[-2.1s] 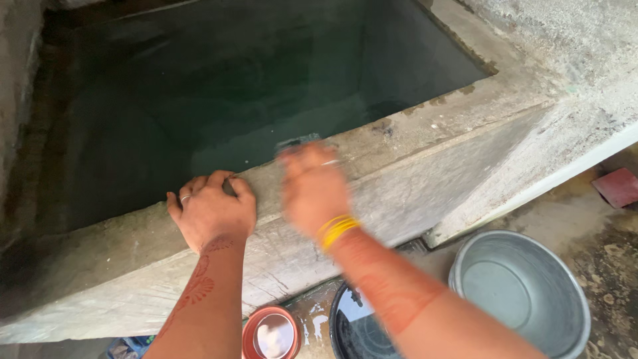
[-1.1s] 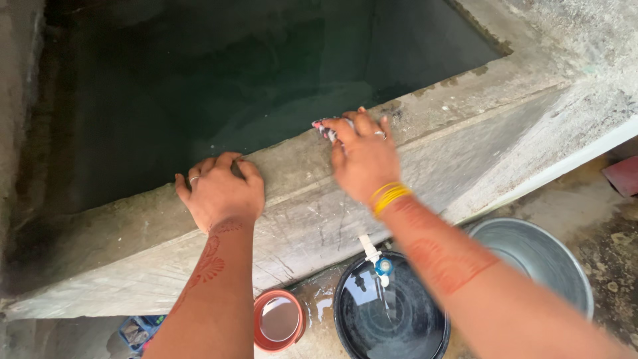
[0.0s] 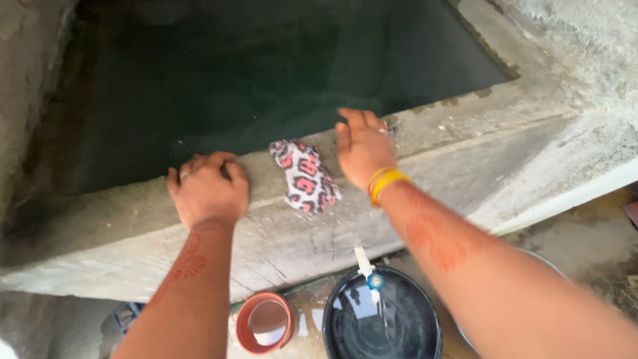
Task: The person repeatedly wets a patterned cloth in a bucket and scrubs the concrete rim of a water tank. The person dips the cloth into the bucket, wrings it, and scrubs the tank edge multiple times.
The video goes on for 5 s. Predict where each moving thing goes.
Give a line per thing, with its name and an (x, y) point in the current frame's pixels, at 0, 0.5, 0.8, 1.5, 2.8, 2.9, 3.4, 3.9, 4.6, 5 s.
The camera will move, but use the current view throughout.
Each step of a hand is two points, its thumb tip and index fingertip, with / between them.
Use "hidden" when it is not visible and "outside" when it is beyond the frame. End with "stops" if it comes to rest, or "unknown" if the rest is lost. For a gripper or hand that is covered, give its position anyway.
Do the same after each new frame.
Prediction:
white cloth with pink and black leopard print: (304, 177) (315, 152) (241, 177) (213, 185) (216, 191) (271, 178) (216, 193) (253, 176) (295, 185) (286, 173)
left hand: (225, 164)/(227, 160) (332, 148)/(298, 133) (249, 182)/(235, 163) (223, 179)/(203, 166) (223, 187)/(211, 172) (275, 177)/(264, 161) (228, 193)/(213, 175) (255, 171)/(244, 161) (232, 156)/(209, 136) (225, 161)/(219, 143)
right hand: (331, 122)/(332, 108) (343, 147)/(344, 127) (345, 141)/(342, 126) (343, 142)/(344, 127) (336, 146)/(341, 130) (336, 146)/(342, 128) (336, 146)/(342, 128) (334, 146)/(341, 126) (334, 142)/(339, 124) (270, 163)/(281, 137)

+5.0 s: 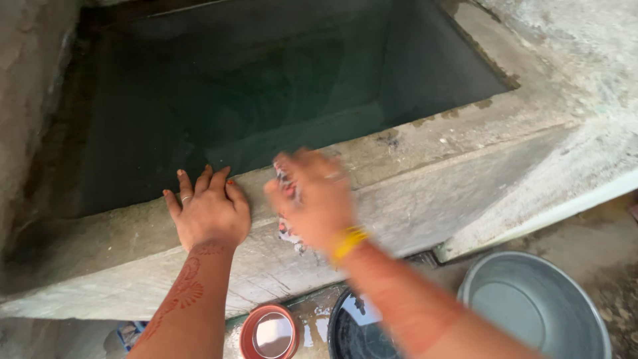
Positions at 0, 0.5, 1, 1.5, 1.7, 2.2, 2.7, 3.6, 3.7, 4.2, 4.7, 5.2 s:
white cloth with pink and black leopard print: (289, 197) (324, 197) (321, 197) (304, 208) (307, 207) (316, 204) (286, 209) hidden hidden hidden (336, 205) (336, 211)
left hand: (228, 186)/(222, 168) (233, 184)/(226, 169) (234, 185)/(231, 172) (236, 183)/(234, 171) (236, 184)/(233, 172) stops
right hand: (274, 189)/(284, 162) (329, 166)/(322, 148) (318, 181)/(316, 151) (303, 168)/(295, 150) (321, 155)/(319, 137) (311, 166)/(300, 149) (285, 191)/(268, 173) (304, 173)/(299, 148) (263, 194)/(255, 170) (335, 166)/(329, 144) (316, 170)/(309, 151) (324, 189)/(313, 163)

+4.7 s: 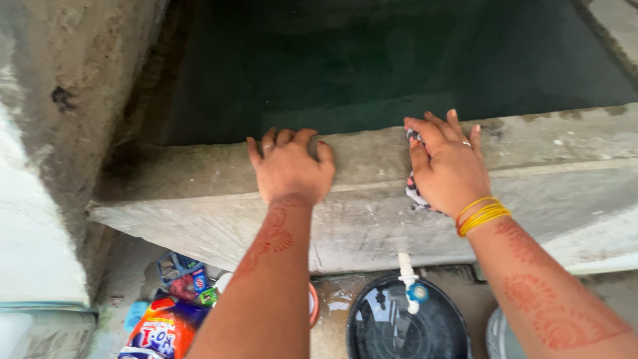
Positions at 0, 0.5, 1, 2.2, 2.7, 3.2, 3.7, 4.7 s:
white cloth with pink and black leopard print: (416, 187) (415, 194) (354, 172) hidden hidden (413, 194) (336, 208) (315, 273)
left hand: (320, 146)/(310, 134) (323, 145)/(313, 132) (324, 144)/(313, 132) (331, 147)/(316, 133) (333, 148)/(315, 132) (324, 152)/(306, 131) (322, 198)/(311, 163) (304, 259)/(313, 255)
right hand: (410, 143)/(405, 122) (412, 166)/(406, 135) (349, 167)/(348, 135) (372, 153)/(367, 130) (416, 145)/(418, 122) (417, 156)/(411, 133) (327, 179)/(315, 167) (314, 275)/(313, 249)

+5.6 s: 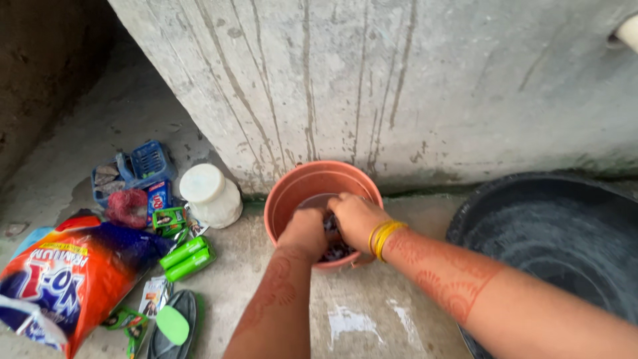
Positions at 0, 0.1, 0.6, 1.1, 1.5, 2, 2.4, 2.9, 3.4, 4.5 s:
white cloth with pink and black leopard print: (333, 237) (335, 239) (333, 243) (322, 204) (336, 199) (339, 203) (331, 200) (316, 199) (316, 178) outside
left hand: (327, 238)/(327, 225) (322, 245)/(320, 235) (330, 242)/(329, 235) (298, 183)/(310, 181) (307, 168)/(307, 178) (330, 223)/(340, 184) (318, 203)/(320, 187) (328, 204)/(319, 179) (316, 152)/(307, 141) unknown
right hand: (344, 225)/(333, 213) (349, 223)/(328, 208) (340, 215)/(326, 207) (326, 174)/(312, 197) (319, 202)/(309, 193) (337, 235)/(340, 222) (343, 209)/(341, 199) (321, 243)/(320, 176) (318, 222)/(320, 210) unknown

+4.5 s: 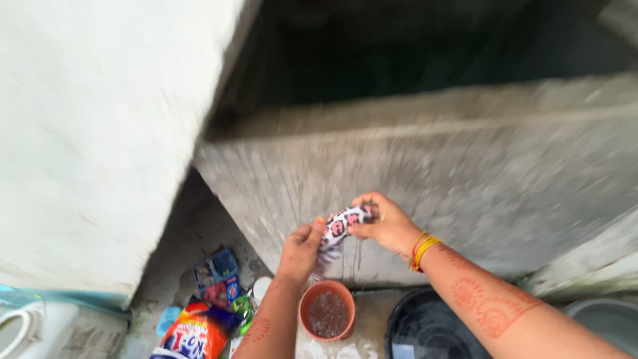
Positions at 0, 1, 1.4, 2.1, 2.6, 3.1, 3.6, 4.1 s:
white cloth with pink and black leopard print: (339, 229) (623, 71) (591, 72) (538, 98) (563, 117) (603, 183) (606, 86) (558, 76)
left hand: (323, 221)/(333, 226) outside/(544, 16) outside (522, 37)/(453, 29) (636, 6)/(605, 10) (552, 70)/(538, 54) outside/(571, 49) outside/(576, 28)
right hand: (350, 229)/(352, 205) outside outside outside/(629, 73) outside/(581, 78) outside/(591, 72) outside (623, 14)/(546, 70)

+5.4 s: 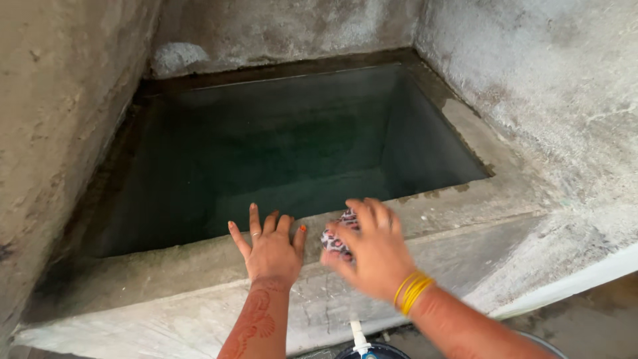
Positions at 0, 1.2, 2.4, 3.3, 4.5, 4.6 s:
white cloth with pink and black leopard print: (340, 234) (323, 225) (327, 242) (264, 242) (313, 225) (265, 233)
left hand: (300, 230)/(288, 218) (284, 231)/(288, 220) (281, 234)/(287, 223) (262, 250)/(252, 232) (320, 232)/(309, 223) (275, 234)/(262, 223)
right hand: (330, 258)/(335, 228) (311, 241)/(312, 221) (367, 203)/(372, 202) stops

